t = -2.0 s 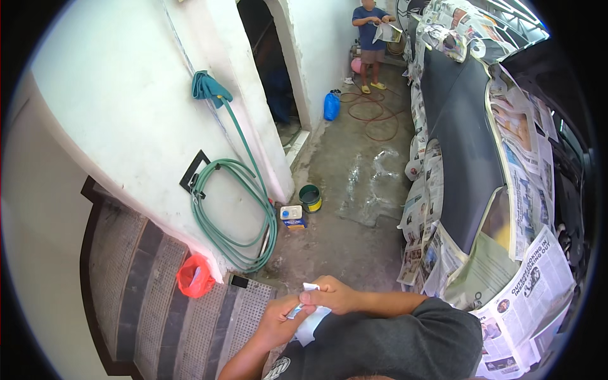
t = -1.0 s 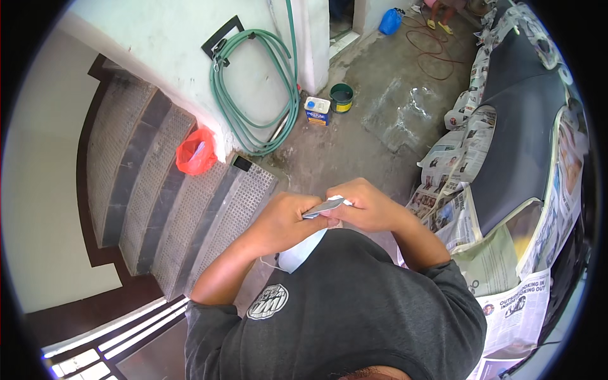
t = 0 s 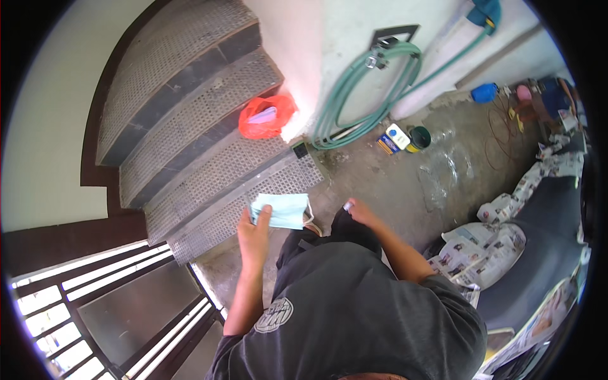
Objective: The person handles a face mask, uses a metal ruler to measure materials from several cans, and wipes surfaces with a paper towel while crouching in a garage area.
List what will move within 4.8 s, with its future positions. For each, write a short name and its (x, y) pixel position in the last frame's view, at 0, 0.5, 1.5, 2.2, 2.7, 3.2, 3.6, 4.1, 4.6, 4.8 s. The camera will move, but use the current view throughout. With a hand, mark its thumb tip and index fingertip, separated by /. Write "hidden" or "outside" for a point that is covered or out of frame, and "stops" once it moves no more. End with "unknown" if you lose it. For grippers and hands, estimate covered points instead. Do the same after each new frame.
light blue face mask: (281, 210) (271, 195) (300, 168) (298, 187) (307, 192) (305, 192) (313, 196) (306, 198) (309, 201) (313, 197)
small white mask edge strip: (348, 205) (275, 108) hidden hidden hidden hidden hidden hidden hidden hidden
metal ruler: (251, 215) (247, 214) (279, 177) (286, 203) (303, 206) (302, 204) (291, 194) (286, 187) (273, 185) (283, 201)
left hand: (266, 208)/(263, 208) (265, 206)/(260, 205) (293, 182)/(295, 177) (294, 203)/(294, 203) (303, 209)/(304, 207) (305, 209)/(304, 210) (308, 204)/(303, 205) (292, 194)/(286, 195) (296, 198)/(294, 194) (304, 207)/(298, 197)
right hand: (348, 207)/(345, 206) (276, 114)/(277, 108) (307, 187)/(309, 179) (307, 204)/(308, 202) (319, 211)/(322, 207) (323, 210)/(325, 206) (323, 210)/(327, 205) (340, 202)/(339, 193) (326, 196)/(334, 181) (333, 189)/(337, 180)

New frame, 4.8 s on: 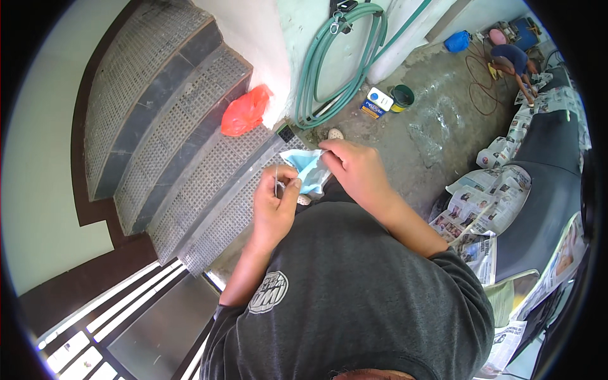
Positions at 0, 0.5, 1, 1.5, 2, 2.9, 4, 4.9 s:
light blue face mask: (306, 170) (308, 181) (315, 191) (288, 176) (300, 180) (300, 191) (298, 182) (281, 173)
metal ruler: (276, 181) (314, 163) (313, 165) (246, 169) (260, 172) (234, 198) (266, 162) (240, 148)
left hand: (299, 182)/(291, 174) (326, 195)/(306, 168) (297, 174)/(298, 165) (262, 169)/(263, 160) (279, 179)/(276, 158) (272, 207)/(272, 202) (286, 174)/(289, 173) (262, 161)/(268, 159)
right hand: (325, 157)/(327, 147) (322, 173)/(326, 171) (313, 172)/(323, 172) (325, 173)/(317, 142) (320, 200)/(318, 192) (356, 213)/(349, 202) (316, 188)/(327, 178) (315, 172)/(320, 157)

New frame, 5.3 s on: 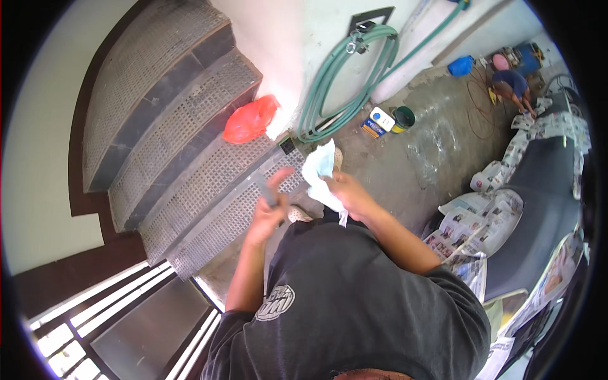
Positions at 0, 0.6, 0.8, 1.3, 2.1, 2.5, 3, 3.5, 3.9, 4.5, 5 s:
light blue face mask: (321, 175) (220, 158) (273, 119) (257, 128) hidden hidden hidden hidden hidden hidden hidden
white mask filter layer: hidden (323, 181) (376, 169) (400, 171) (373, 189) (393, 180) (478, 186) (498, 146) (523, 107) (505, 91) (499, 83)
metal ruler: (267, 193) hidden hidden hidden hidden hidden hidden hidden (522, 110) (511, 108) (509, 90)
left hand: (289, 200)/(285, 172) (240, 151)/(240, 152) (266, 127)/(264, 125) (249, 127)/(247, 129) (272, 161)/(264, 148) (380, 181)/(381, 174) (475, 181)/(469, 183) (497, 143)/(492, 145) (523, 101)/(522, 109) (508, 92)/(503, 93) (502, 82)/(495, 82)
right hand: (322, 176)/(315, 186) (327, 179)/(331, 179) (374, 171)/(377, 176) (398, 172)/(404, 176) (374, 191)/(376, 190) (407, 169)/(402, 167) (488, 181)/(485, 179) (505, 144)/(502, 143) (525, 111)/(520, 107) (516, 114)/(514, 118) (514, 94)/(514, 98)

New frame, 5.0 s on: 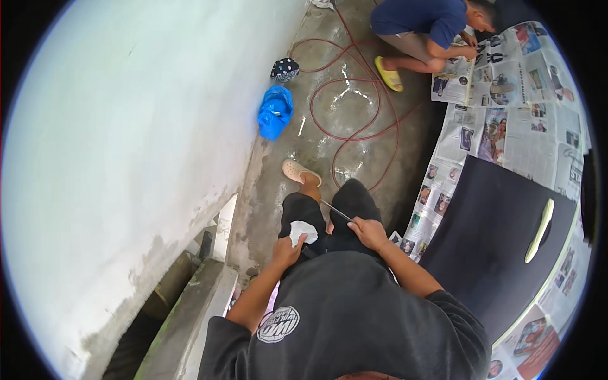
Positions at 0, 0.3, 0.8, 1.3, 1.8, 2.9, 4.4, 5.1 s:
white mask filter layer: (303, 233) (292, 232) (303, 142) (347, 39) (365, 34) (317, 45) (275, 166) (258, 147)
metal ruler: (338, 212) (327, 199) (318, 108) (351, 41) (378, 34) hidden (295, 163) (252, 151)
paint spray gun with cup: outside outside outside outside outside outside (283, 134) (261, 144)
left hand: (305, 236)/(294, 243) (296, 236)/(293, 237) (306, 138)/(308, 132) (348, 35)/(347, 43) (371, 32)/(367, 35) (315, 38)/(322, 54) (276, 156)/(281, 171) (264, 146)/(265, 157)
right hand: (350, 227)/(356, 228) (343, 214)/(349, 219) (336, 127)/(332, 139) (361, 32)/(360, 34) outside outside (301, 140)/(301, 141) (278, 142)/(278, 143)

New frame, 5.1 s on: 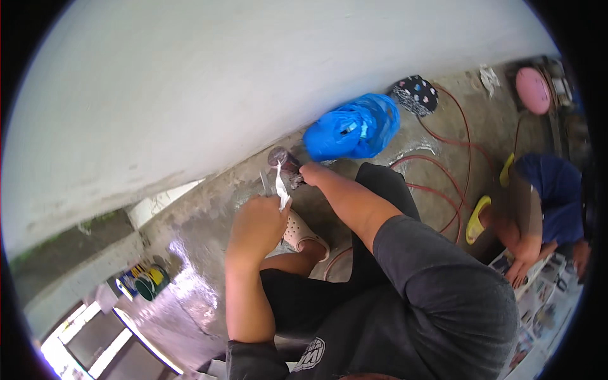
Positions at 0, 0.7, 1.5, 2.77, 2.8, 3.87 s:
white mask filter layer: (281, 187) (277, 161) (278, 175) (252, 206) (249, 208) (252, 267)
metal ruler: (265, 184) (265, 175) (266, 166) (234, 195) (231, 198) hidden
blue plastic bag of cans: (351, 127) (349, 133) (339, 135) (349, 138) stops
black patterned cloth: (416, 95) (416, 95) (416, 95) (428, 94) (428, 93) (309, 238)
left hand: (293, 198)/(278, 212) (284, 197)/(281, 198) (288, 183)/(273, 197) (260, 203)/(249, 217) (258, 205)/(247, 219) (300, 270)/(274, 246)
right hand: (309, 177)/(307, 176) (342, 145)/(350, 135) (295, 174)/(297, 167) (440, 91)/(439, 88) (441, 90)/(438, 87) (272, 133)/(163, 57)

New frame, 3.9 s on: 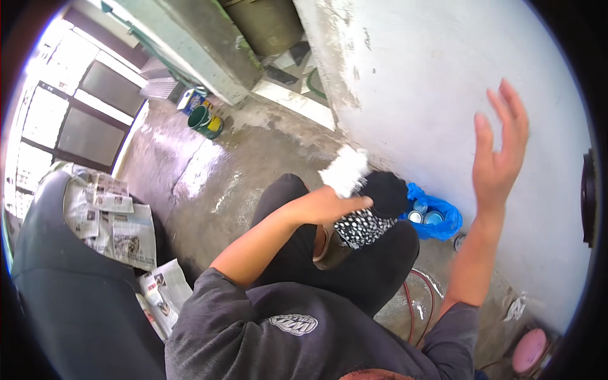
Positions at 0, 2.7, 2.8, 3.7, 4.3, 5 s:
white mask filter layer: (346, 171) (281, 91) (295, 87) (387, 142) (415, 139) (429, 133)
metal ruler: hidden (297, 123) (318, 125) (400, 118) (435, 120) (442, 115)
small silver metal can: (415, 218) (415, 218) (415, 218) (415, 218) (426, 220) (442, 223)
left hand: (370, 201)/(362, 183) (274, 98)/(281, 92) (297, 93)/(308, 87) (390, 155)/(403, 142) (414, 152)/(424, 154) (426, 142)/(427, 143)

